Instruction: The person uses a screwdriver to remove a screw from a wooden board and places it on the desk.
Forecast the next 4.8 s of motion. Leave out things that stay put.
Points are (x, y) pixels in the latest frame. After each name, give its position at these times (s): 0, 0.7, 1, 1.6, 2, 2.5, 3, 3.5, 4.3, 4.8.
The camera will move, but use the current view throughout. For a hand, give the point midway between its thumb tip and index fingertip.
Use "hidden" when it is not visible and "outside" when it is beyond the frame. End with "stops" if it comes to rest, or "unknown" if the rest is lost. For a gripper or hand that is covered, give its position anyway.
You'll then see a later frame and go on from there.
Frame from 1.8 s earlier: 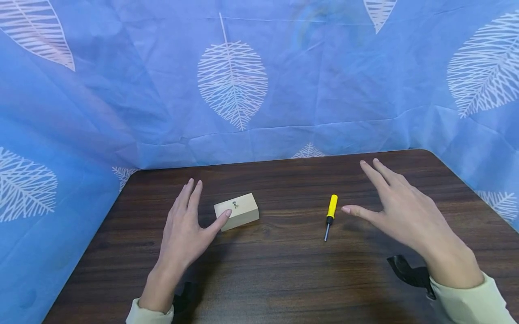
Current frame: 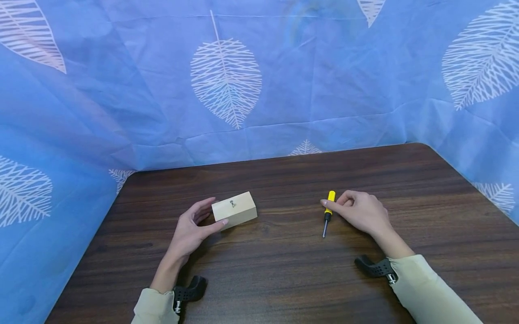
yellow-handled screwdriver: (328, 212) (327, 211) (318, 199) (290, 183) (264, 171) (243, 167) (230, 174) (227, 179) stops
right hand: (336, 206) (331, 207) (322, 196) (294, 182) (268, 171) (247, 166) (233, 175) (229, 179) (223, 182) (224, 183)

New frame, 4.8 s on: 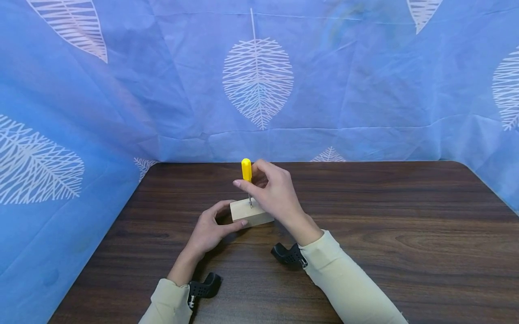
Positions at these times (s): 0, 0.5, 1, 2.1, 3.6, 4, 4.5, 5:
right hand: (247, 183) (248, 183) (249, 181) (250, 173) (248, 175) (247, 172) (246, 175) (250, 172)

